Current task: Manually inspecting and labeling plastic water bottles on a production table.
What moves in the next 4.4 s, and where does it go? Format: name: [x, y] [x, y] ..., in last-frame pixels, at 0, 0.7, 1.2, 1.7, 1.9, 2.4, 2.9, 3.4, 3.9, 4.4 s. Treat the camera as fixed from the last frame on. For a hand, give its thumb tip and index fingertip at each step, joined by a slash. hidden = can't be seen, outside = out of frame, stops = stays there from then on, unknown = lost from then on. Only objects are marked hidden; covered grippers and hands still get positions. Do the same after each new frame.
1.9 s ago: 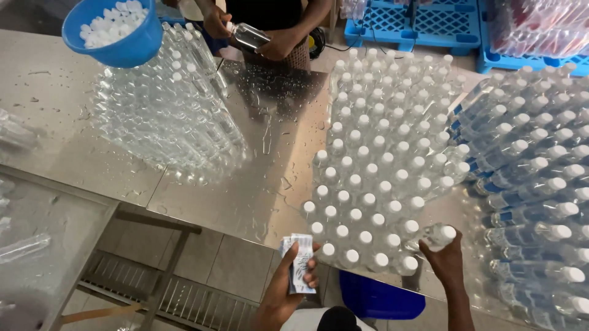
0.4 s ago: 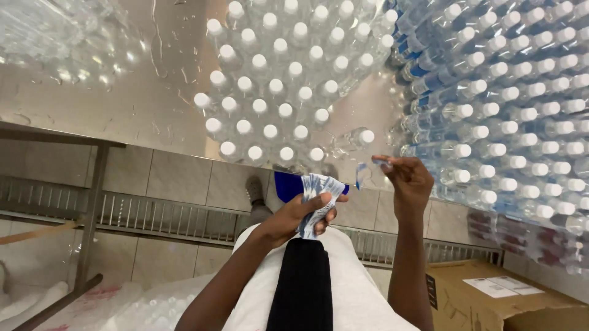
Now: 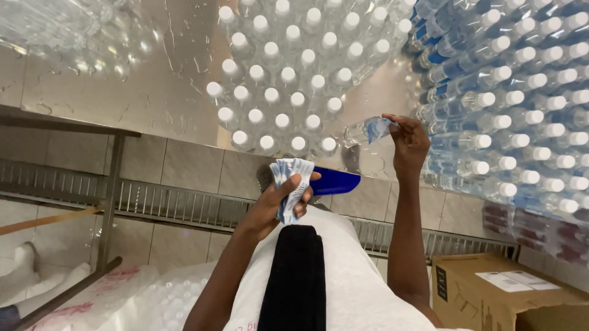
stack of blue and white sleeve labels: [292, 188] [191, 159] outside outside outside [71, 94] outside outside [423, 35] [231, 130]
clear water bottle with white cap: [364, 131] [371, 138] [336, 159] stops
blue and white sleeve label: [378, 129] [374, 137] [338, 157] stops
left hand: [297, 178]/[318, 178] [196, 150]/[204, 128] outside outside outside [68, 79]/[70, 36] outside outside [431, 42]/[440, 50] [237, 125]/[270, 102]
right hand: [393, 126]/[395, 120] [369, 145]/[401, 117] [369, 170]/[336, 133] [112, 293]/[131, 277] [116, 287]/[133, 278] [161, 227]/[172, 225] [178, 121]/[197, 139] [302, 70]/[310, 84] [263, 200]/[271, 203] [151, 228]/[141, 208]

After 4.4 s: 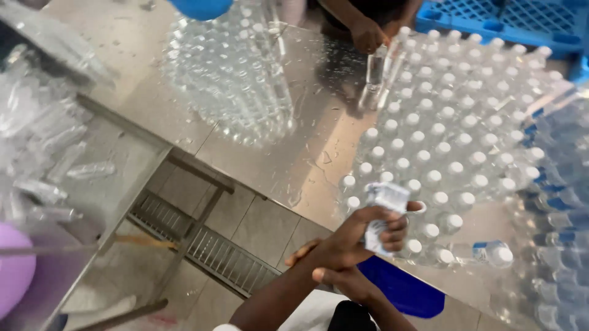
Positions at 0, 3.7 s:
stack of blue and white sleeve labels: [386, 217] [323, 248]
left hand: [396, 215]/[422, 205] [331, 246]/[336, 230]
right hand: [316, 273]/[301, 255] [511, 258]/[527, 258]

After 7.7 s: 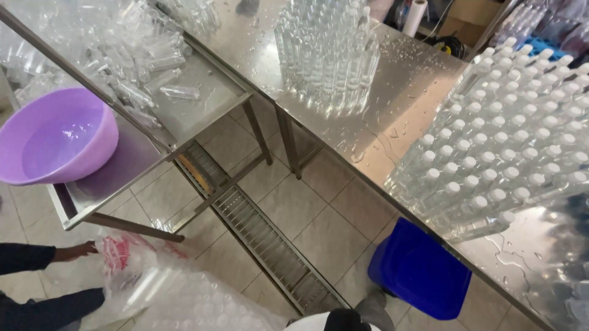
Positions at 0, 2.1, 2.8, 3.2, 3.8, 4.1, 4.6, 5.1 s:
stack of blue and white sleeve labels: hidden hidden hidden hidden [470, 208] [489, 218] [503, 244] [513, 258]
clear water bottle with white cap: hidden hidden [567, 203] [560, 205] [550, 252] [545, 250] stops

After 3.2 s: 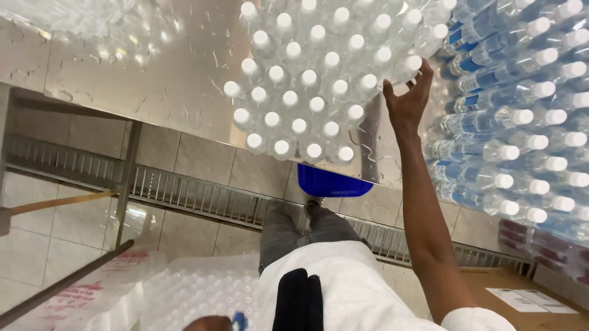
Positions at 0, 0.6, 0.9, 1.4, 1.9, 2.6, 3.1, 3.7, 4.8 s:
stack of blue and white sleeve labels: hidden [283, 183] [304, 186] [322, 215] [344, 209] [325, 199] [303, 198] [297, 197] [290, 197]
clear water bottle with white cap: [401, 74] [397, 141] [392, 141] [392, 141] [392, 141] [392, 141] [392, 141] [383, 142] [486, 99]
blue and white sleeve label: hidden hidden hidden hidden hidden [406, 138] [404, 143] [383, 145] [479, 101]
right hand: [386, 80]/[418, 61] [382, 152]/[420, 132] [348, 198]/[365, 173] [339, 213]/[350, 196] [375, 210]/[383, 199] [418, 139]/[424, 131] [414, 146]/[424, 134] [372, 153]/[404, 129] [470, 98]/[481, 83]

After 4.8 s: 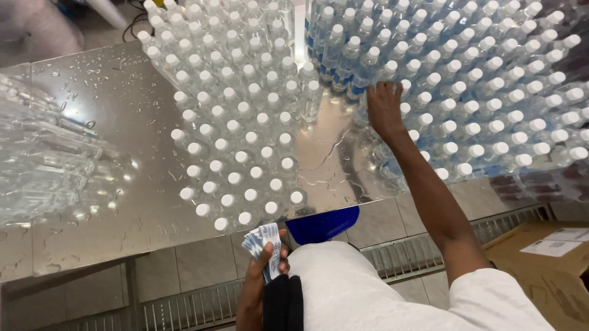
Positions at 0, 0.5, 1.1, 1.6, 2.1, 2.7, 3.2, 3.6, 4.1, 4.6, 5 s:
stack of blue and white sleeve labels: [264, 248] [259, 246] [301, 229] [304, 236] [283, 241] [278, 241] [272, 242] [273, 243] [276, 239] [268, 247] [259, 260]
clear water bottle with white cap: [310, 104] [311, 113] [326, 163] [326, 163] [326, 163] [326, 163] [323, 162] [323, 163] [325, 160] [374, 129] hidden
blue and white sleeve label: hidden hidden hidden [337, 204] [340, 155] [332, 157] [325, 160] [322, 165] [324, 162] [372, 133] hidden
left hand: [270, 244]/[285, 231] [261, 244]/[281, 228] [299, 221]/[322, 222] [306, 229]/[325, 231] [283, 236]/[306, 226] [278, 233]/[299, 223] [271, 234]/[293, 224] [273, 235]/[293, 225] [275, 233]/[296, 223] [267, 237]/[287, 226] [258, 253]/[282, 239]
right hand: [370, 107]/[369, 94] [305, 121]/[318, 94] [319, 217]/[317, 188] [340, 203]/[339, 185] [340, 148]/[340, 139] [337, 160]/[336, 145] [325, 173]/[333, 145] [321, 176]/[327, 155] [319, 170]/[320, 143] [368, 138]/[368, 111] [302, 100]/[316, 68]

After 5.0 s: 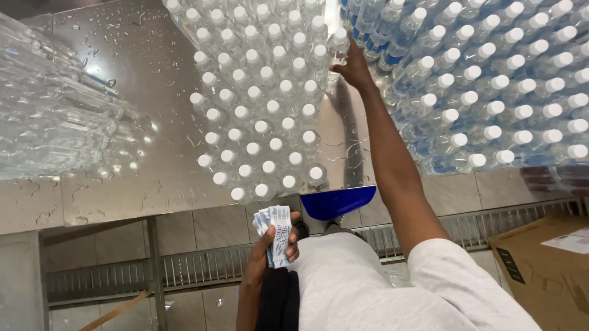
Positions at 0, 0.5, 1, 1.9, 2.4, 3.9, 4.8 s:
stack of blue and white sleeve labels: [274, 234] [314, 207] [331, 211] [307, 210] [304, 213] [279, 224] [303, 209]
clear water bottle with white cap: [337, 54] [356, 142] [353, 145] [353, 145] [355, 144] [402, 56] hidden
blue and white sleeve label: hidden hidden hidden [360, 139] [359, 141] [399, 61] hidden
clear water bottle with white cap: [318, 69] [318, 69] [318, 69] [318, 69] [318, 69] [318, 69] [355, 130]
left hand: [273, 227]/[298, 215] [309, 199]/[338, 194] [336, 203]/[356, 208] [307, 205]/[331, 197] [305, 205]/[328, 198] [279, 218]/[302, 204] [304, 204]/[329, 198]
right hand: [327, 68]/[347, 31] [346, 150]/[366, 123] [347, 201]/[352, 186] [369, 134]/[367, 126] [349, 151]/[372, 120] [404, 51]/[396, 45] [344, 144]/[362, 119]

